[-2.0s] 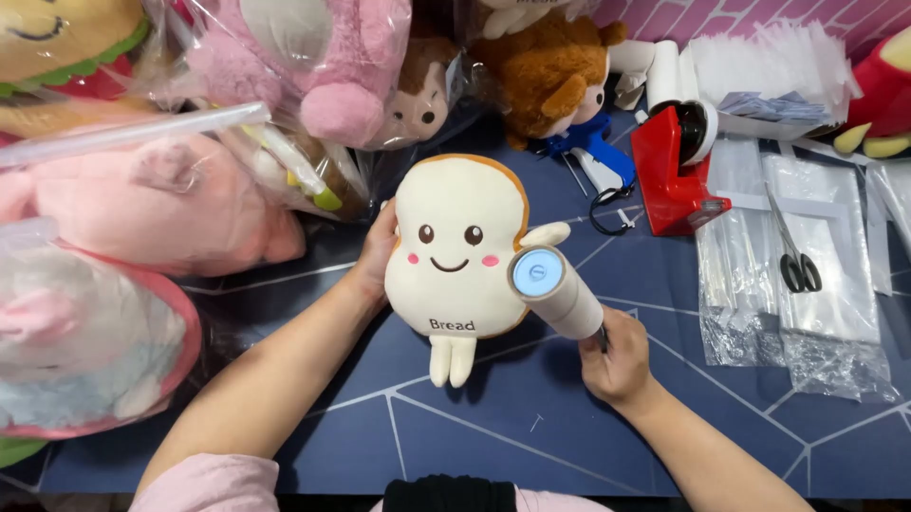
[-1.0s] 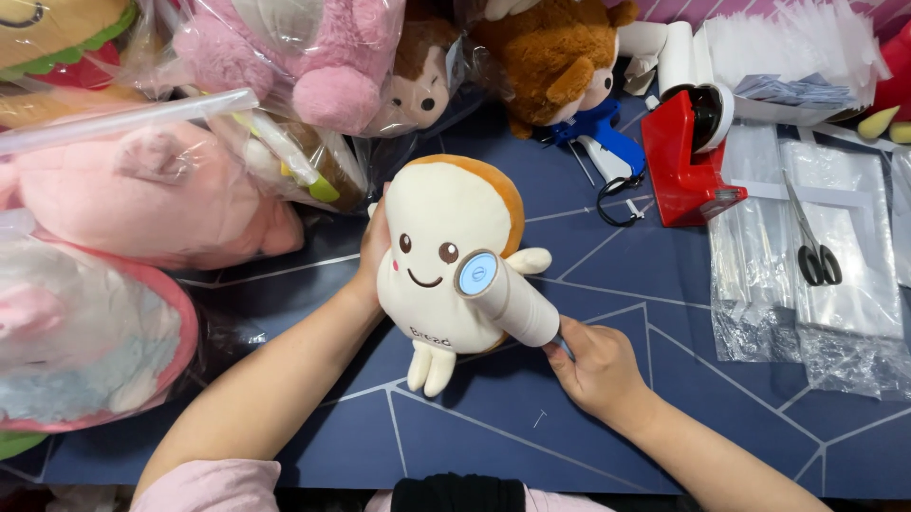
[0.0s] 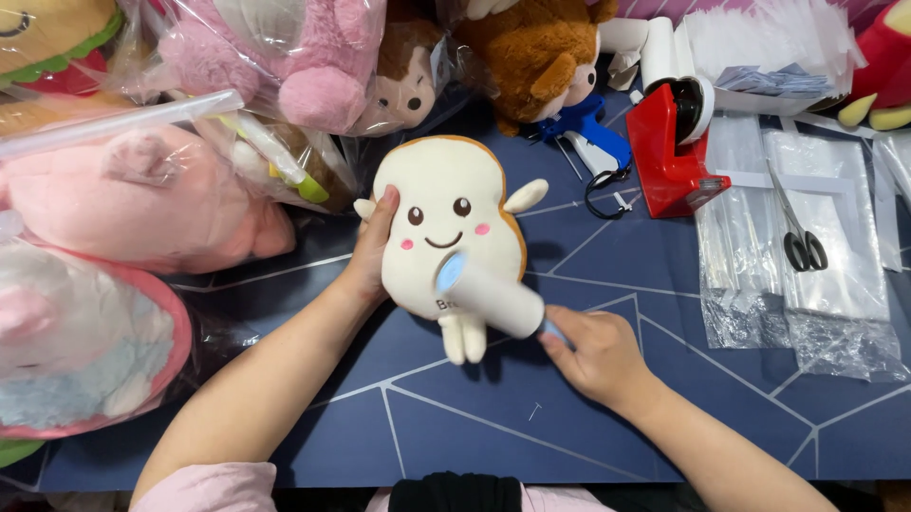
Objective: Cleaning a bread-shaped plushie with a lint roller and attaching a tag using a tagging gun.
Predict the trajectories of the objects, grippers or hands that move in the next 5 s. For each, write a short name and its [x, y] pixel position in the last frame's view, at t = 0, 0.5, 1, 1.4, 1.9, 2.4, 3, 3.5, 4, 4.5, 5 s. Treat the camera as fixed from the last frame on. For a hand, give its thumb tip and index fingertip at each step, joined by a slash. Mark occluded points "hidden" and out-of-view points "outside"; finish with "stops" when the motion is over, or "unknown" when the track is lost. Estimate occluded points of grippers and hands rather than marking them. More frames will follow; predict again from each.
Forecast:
bread-shaped plushie: [448, 230] [455, 233] [463, 239] [466, 237] stops
lint roller with blue handle: [497, 300] [499, 273] [530, 234] [468, 308] [436, 308] [455, 292] [512, 230] [513, 245] [517, 246] [505, 298] [479, 323]
left hand: [401, 191]/[398, 175] [393, 182]/[400, 160] [393, 185]/[425, 171] [396, 186]/[426, 174] [405, 188]/[432, 175] stops
right hand: [542, 334]/[540, 319] [549, 329]/[544, 307] [571, 304]/[570, 279] [539, 349]/[522, 328] [533, 348]/[499, 323] [556, 340]/[517, 312] [579, 301]/[561, 269] [573, 304]/[556, 277] [572, 300]/[562, 277] [567, 337]/[547, 313] [555, 351]/[529, 335]

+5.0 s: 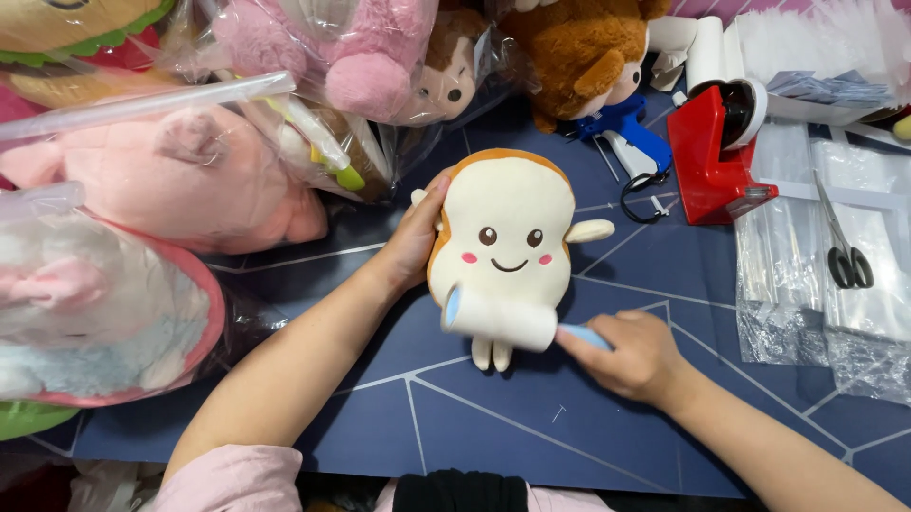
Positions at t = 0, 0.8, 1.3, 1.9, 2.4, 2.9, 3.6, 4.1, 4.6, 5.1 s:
lint roller with blue handle: [507, 320] [574, 222] [537, 288] [484, 383] [509, 304] [561, 204] [546, 239] [572, 201] [583, 192] [608, 175]
left hand: [446, 180]/[470, 162] [449, 180]/[472, 163] [442, 177]/[460, 169] [432, 177]/[473, 185] [452, 172]/[477, 162] [448, 174]/[472, 160] [447, 175]/[470, 160] [447, 175]/[474, 162] [453, 178]/[480, 166] [451, 178]/[481, 166]
right hand: [583, 353]/[557, 336] [625, 293]/[616, 263] [593, 345]/[581, 320] [563, 392]/[536, 385] [584, 352]/[565, 328] [619, 288]/[608, 257] [618, 303]/[597, 273] [630, 271]/[616, 239] [635, 272]/[623, 243] [648, 246]/[643, 219]

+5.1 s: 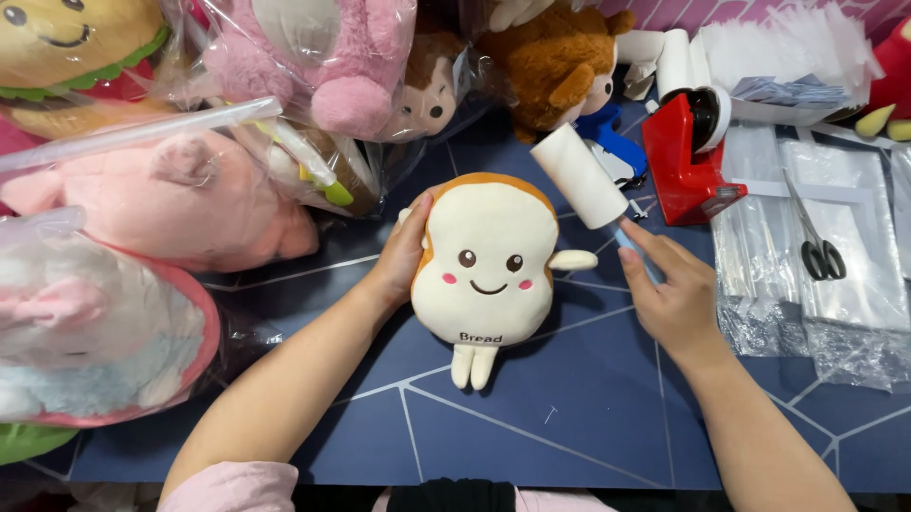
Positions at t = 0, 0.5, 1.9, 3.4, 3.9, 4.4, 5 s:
bread-shaped plushie: [487, 260] [511, 248] [529, 247] [534, 236] stops
lint roller with blue handle: [585, 182] [643, 152] [589, 192] [504, 277] [570, 210] [602, 211] [529, 257]
left hand: [435, 189]/[464, 177] [501, 325]/[499, 295] [487, 282]/[471, 192] [472, 287]/[483, 212] [485, 281]/[484, 207] stops
right hand: [626, 248]/[619, 222] [657, 227]/[667, 200] [633, 263]/[621, 238] [574, 330]/[554, 304] [623, 283]/[610, 253] [635, 289]/[628, 258] [598, 321]/[581, 288]

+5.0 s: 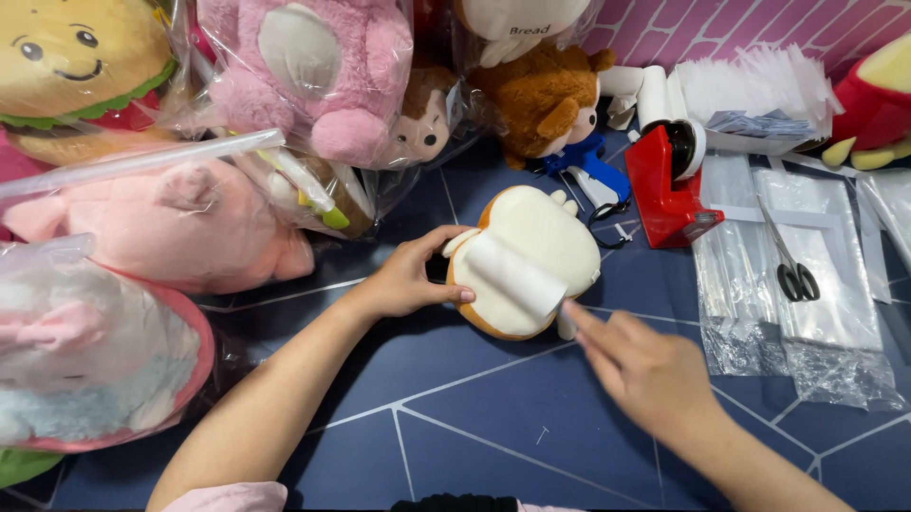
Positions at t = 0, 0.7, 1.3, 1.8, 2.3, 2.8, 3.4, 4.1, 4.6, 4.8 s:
bread-shaped plushie: [524, 262] [528, 265] [527, 267] [526, 266] [525, 266] [528, 263] [508, 245] stops
lint roller with blue handle: [520, 279] [516, 273] [551, 282] [558, 288] [602, 262] [543, 298] [517, 290] [526, 252] [562, 208] [553, 209]
left hand: [472, 298]/[477, 233] [470, 305]/[478, 238] [474, 301]/[482, 237] [477, 302]/[480, 235] [480, 303]/[480, 233] [493, 317]/[475, 223] [488, 308]/[463, 214] [482, 310]/[471, 225] stops
right hand: [587, 341]/[569, 309] [578, 342]/[561, 310] [590, 353]/[589, 325] [592, 351]/[592, 330] [620, 333]/[621, 305] [590, 362]/[583, 338] [564, 348]/[561, 328] [576, 313]/[572, 289] [589, 280]/[588, 254] [585, 277]/[586, 252]

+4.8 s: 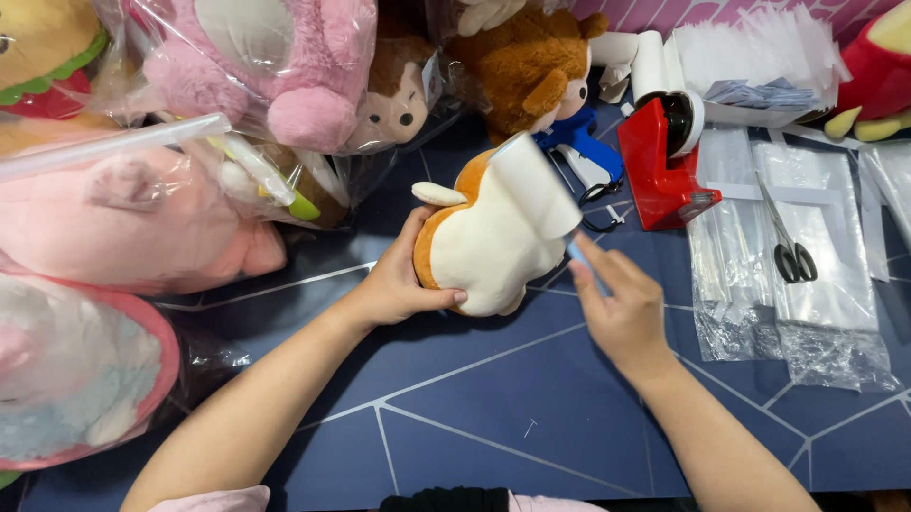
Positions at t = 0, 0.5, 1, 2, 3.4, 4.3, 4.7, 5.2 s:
bread-shaped plushie: [491, 235] [490, 237] [491, 238] [492, 242] [498, 234] [488, 224] [485, 204] [486, 208]
lint roller with blue handle: [539, 192] [558, 192] [537, 208] [494, 252] [479, 289] [461, 308] [519, 245] [511, 250]
left hand: [468, 300]/[455, 211] [468, 302]/[455, 213] [469, 301]/[456, 214] [410, 221]/[450, 206] [421, 221]/[446, 201] [423, 219]/[444, 201] [418, 216]/[425, 189] [434, 230]/[437, 195]
right hand: [574, 265]/[575, 238] [579, 267]/[583, 238] [566, 277]/[570, 251] [548, 314]/[542, 288] [530, 343]/[542, 336] [518, 352]/[539, 350] [563, 302]/[574, 311] [547, 309]/[563, 313]

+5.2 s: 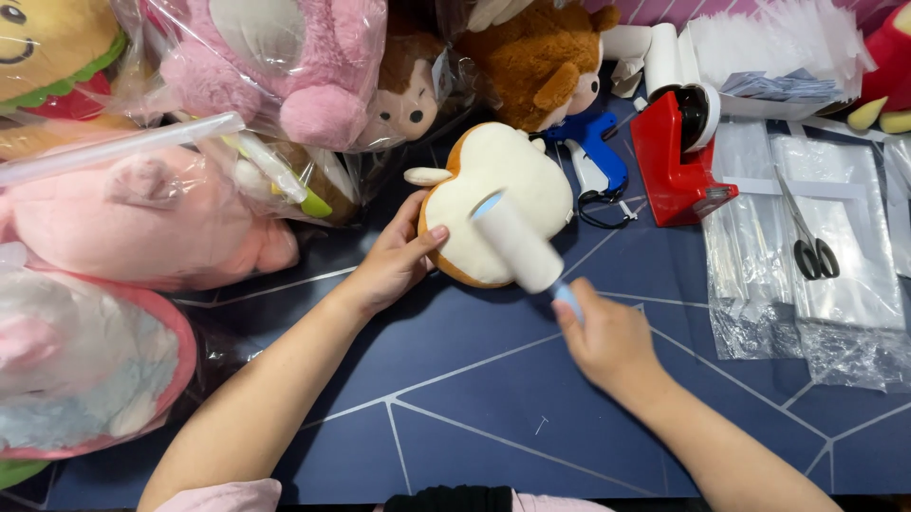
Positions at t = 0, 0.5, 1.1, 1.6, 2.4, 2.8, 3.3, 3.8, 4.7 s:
bread-shaped plushie: [497, 205] [495, 205] [494, 213] [494, 230] [493, 241] [495, 243] [497, 246] [481, 258] [482, 242]
lint roller with blue handle: [522, 247] [499, 270] [540, 227] [580, 198] [545, 225] [539, 224] [556, 206] [535, 233] [487, 283]
left hand: [445, 227]/[447, 192] [430, 218]/[440, 187] [441, 238]/[445, 187] [458, 272]/[452, 191] [459, 279]/[461, 199] [460, 285]/[462, 201] [461, 294]/[460, 202] [425, 218]/[438, 218] [417, 213]/[424, 214]
right hand: [558, 306]/[575, 311] [547, 323]/[561, 322] [577, 287]/[584, 301] [606, 262]/[608, 283] [579, 286]/[593, 301] [574, 283]/[590, 302] [588, 269]/[598, 290] [575, 295]/[589, 306] [538, 330]/[549, 326]

